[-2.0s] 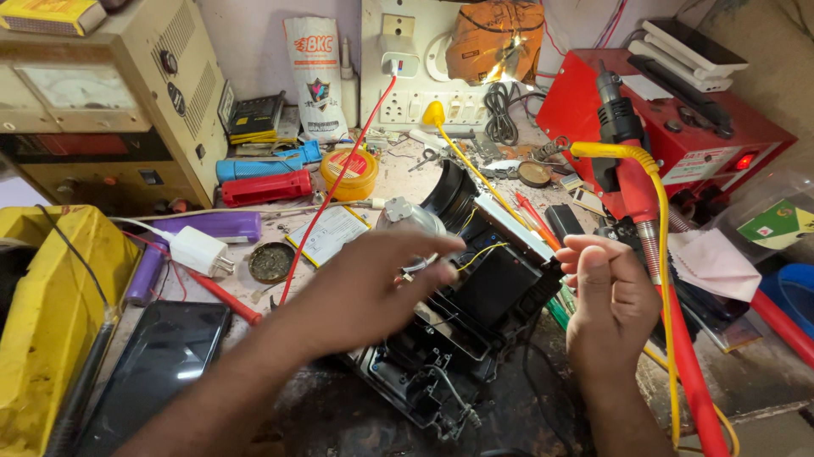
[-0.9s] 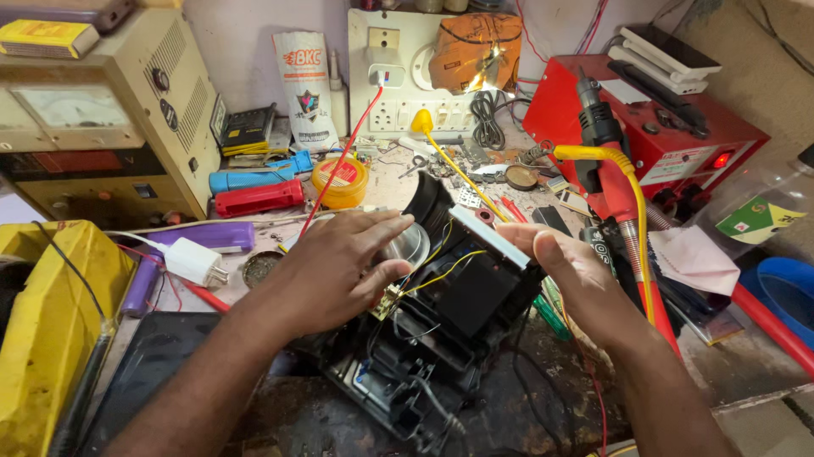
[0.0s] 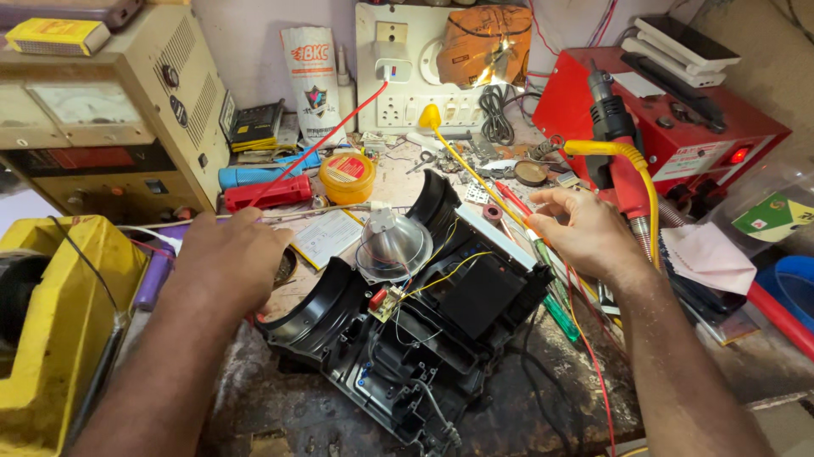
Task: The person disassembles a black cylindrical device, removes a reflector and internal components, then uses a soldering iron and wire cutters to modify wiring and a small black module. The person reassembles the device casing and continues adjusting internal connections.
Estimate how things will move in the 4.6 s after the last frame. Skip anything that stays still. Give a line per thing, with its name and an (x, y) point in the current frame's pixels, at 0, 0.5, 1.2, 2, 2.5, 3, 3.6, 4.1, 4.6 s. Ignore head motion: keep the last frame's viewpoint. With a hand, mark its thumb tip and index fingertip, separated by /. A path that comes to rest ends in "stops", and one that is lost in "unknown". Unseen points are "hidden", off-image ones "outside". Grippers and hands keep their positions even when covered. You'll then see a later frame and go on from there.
yellow soldering iron: (589, 149) (587, 150) (678, 167) (484, 145) (215, 185) (214, 171) (584, 234) (618, 238) (668, 261)
small round flux tin: (286, 265) (286, 265) (286, 265) (286, 265) (271, 264) hidden hidden (550, 255) (548, 258)
red charging cable: (282, 175) (285, 179) (324, 184) stops
thin yellow wire: (454, 268) (454, 268) (454, 268) (443, 245) hidden hidden (462, 248) (470, 252) (478, 253)
open black torch casing: (410, 333) (410, 333) (416, 345) (440, 332) stops
left hand: (261, 280)/(284, 245) (275, 271)/(281, 250) (474, 262)/(464, 221) (451, 264)/(453, 260) (446, 278)/(438, 281) (442, 283)/(439, 283) (440, 261)/(446, 271) (454, 267)/(450, 267) (461, 264)/(456, 270)
right hand: (531, 221)/(536, 199) (566, 167)/(602, 158) (698, 161)/(690, 176) (533, 162)/(529, 140) (271, 267)/(226, 221) (248, 245)/(207, 204) (577, 282)/(566, 237) (606, 249)/(605, 217) (652, 266)/(653, 258)

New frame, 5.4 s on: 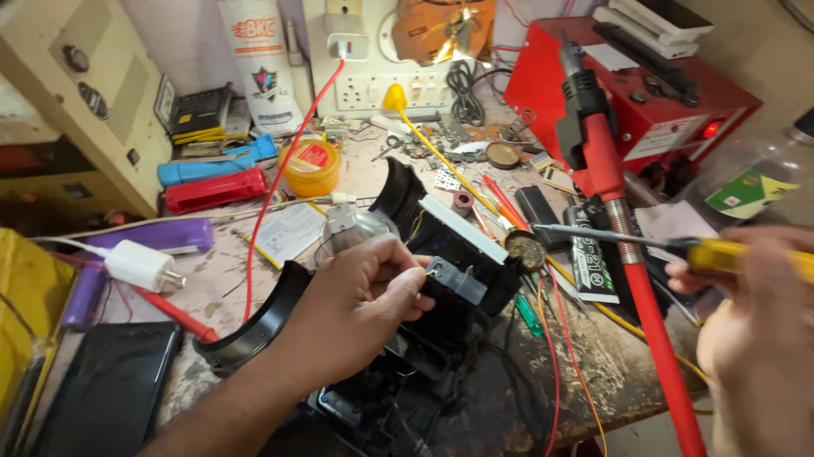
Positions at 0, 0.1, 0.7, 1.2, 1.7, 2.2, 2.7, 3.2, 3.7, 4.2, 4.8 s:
yellow soldering iron: (725, 256) (731, 274) (626, 293) (613, 304) (613, 308) (612, 329) (608, 338) (610, 329) (603, 319) (609, 308) (606, 295)
thin yellow wire: (429, 272) (429, 270) (418, 269) (389, 268) (390, 269) (389, 269) (387, 270) (384, 270) (414, 264) stops
left hand: (418, 273)/(418, 282) (419, 271)/(417, 282) (414, 264)/(408, 269) (415, 265)/(412, 266) (417, 263)/(414, 266) (418, 266)/(413, 272) (419, 266)/(414, 275) (418, 264)/(409, 280) (410, 256)/(406, 266) stops
right hand: (769, 244)/(746, 236) (777, 256)/(731, 259) (656, 285)/(632, 295) (650, 295)/(627, 292) (647, 303)/(630, 292) (629, 334)/(632, 327) (620, 343)/(627, 322) (626, 325)/(629, 305) (627, 322)/(626, 301) (637, 307)/(628, 296) (636, 286)/(625, 283)

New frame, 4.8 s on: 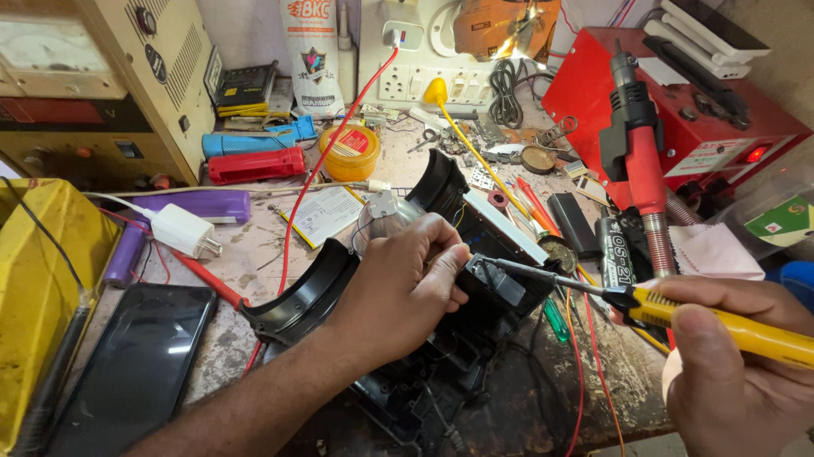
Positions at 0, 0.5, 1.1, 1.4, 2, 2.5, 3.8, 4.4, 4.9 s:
yellow soldering iron: (661, 308) (665, 305) (673, 288) (664, 300) (657, 290) (653, 279) (654, 258) (650, 253) (765, 120)
right hand: (698, 302)/(682, 299) (700, 302)/(683, 297) (705, 271)/(681, 267) (702, 292)/(688, 285) (699, 278)/(679, 273) (692, 264)/(680, 260) (693, 236)/(672, 226) (686, 223)/(662, 219) (788, 105)/(767, 108)

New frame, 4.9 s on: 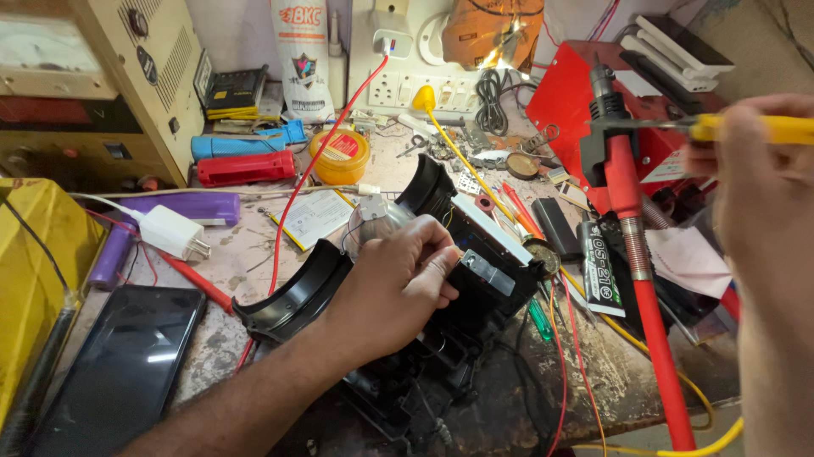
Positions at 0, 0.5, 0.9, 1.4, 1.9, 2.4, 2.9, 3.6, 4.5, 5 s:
yellow soldering iron: (725, 128) (618, 112) (585, 147) stops
thin yellow wire: (459, 253) (460, 256) (457, 254) (462, 258) (461, 261) (459, 263) (459, 257) (452, 292) (454, 274) (441, 267)
left hand: (455, 254)/(449, 264) (456, 255)/(453, 259) (454, 250)/(448, 260) (459, 259)/(453, 270) (454, 256)/(450, 270) (444, 263)/(448, 268) (447, 256)/(452, 266) (475, 311)/(460, 304) (469, 291)/(464, 287) (462, 276)/(459, 281)
right hand: (748, 115)/(730, 117) (584, 119)/(597, 120) (546, 208)/(556, 184) (472, 271)/(474, 254) (471, 272)/(474, 251) (519, 243)/(526, 228) (477, 268)/(491, 243) (482, 311)/(486, 291) (498, 296)/(499, 283) (603, 273)/(600, 276)

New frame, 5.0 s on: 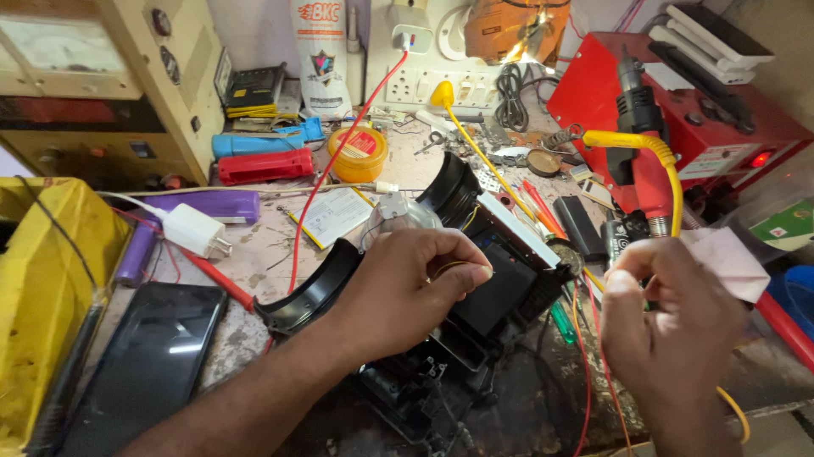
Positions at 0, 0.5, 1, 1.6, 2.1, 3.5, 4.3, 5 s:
black rectangular battery: (496, 292) (496, 292) (500, 301) (263, 218) hidden (280, 222) stops
thin yellow wire: (458, 264) (443, 259) (442, 262) (441, 272) hidden (496, 295) (478, 235) (469, 231)
left hand: (480, 274)/(476, 278) (475, 268)/(474, 268) (473, 269)/(470, 269) (462, 292)/(466, 280) (443, 270)/(442, 262) (492, 299)/(500, 293) (471, 243)/(470, 250) (462, 235)/(464, 242)
right hand: (628, 274)/(625, 276) (471, 327)/(534, 253) (480, 313)/(539, 291) (270, 199)/(301, 180) (232, 239)/(253, 195) (513, 300)/(518, 293) (574, 348)/(581, 327) (552, 340)/(583, 299)

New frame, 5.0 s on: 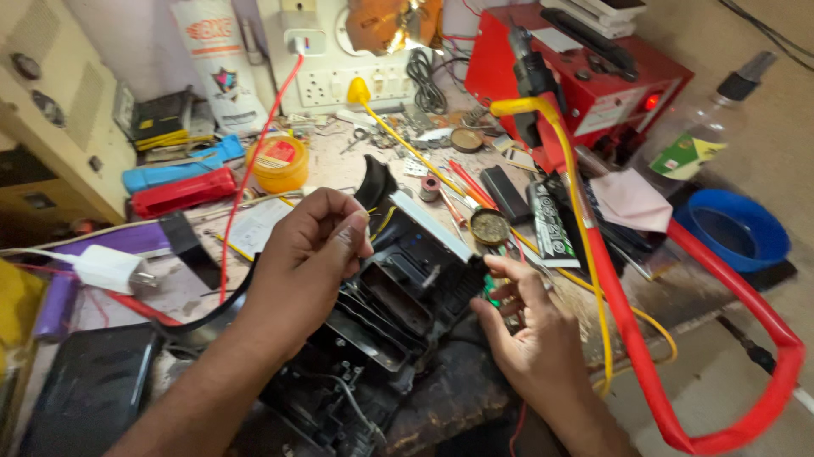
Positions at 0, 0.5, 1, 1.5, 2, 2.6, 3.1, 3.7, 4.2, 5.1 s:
green-handled wire cutters: hidden hidden hidden hidden (642, 360) outside (416, 282) (366, 208) (411, 189) (402, 227)
thin yellow wire: (368, 213) (384, 218) (389, 217) (398, 227) (409, 229) (388, 223) (390, 220) hidden hidden (357, 204)
left hand: (361, 219)/(366, 226) (379, 223)/(383, 225) (379, 220)/(384, 216) (392, 230)/(393, 229) (399, 236)/(402, 231) (383, 225)/(388, 228) (381, 218)/(391, 229) (336, 200)/(350, 211) (330, 195)/(340, 202) (353, 204)/(366, 209)
right hand: (474, 300)/(494, 256) (557, 425)/(570, 427) (691, 355)/(694, 346) (694, 328)/(693, 322) (707, 323)/(705, 317) outside (453, 237)/(438, 213) (338, 313)/(410, 172) (403, 259)/(425, 148) (408, 268)/(412, 197)

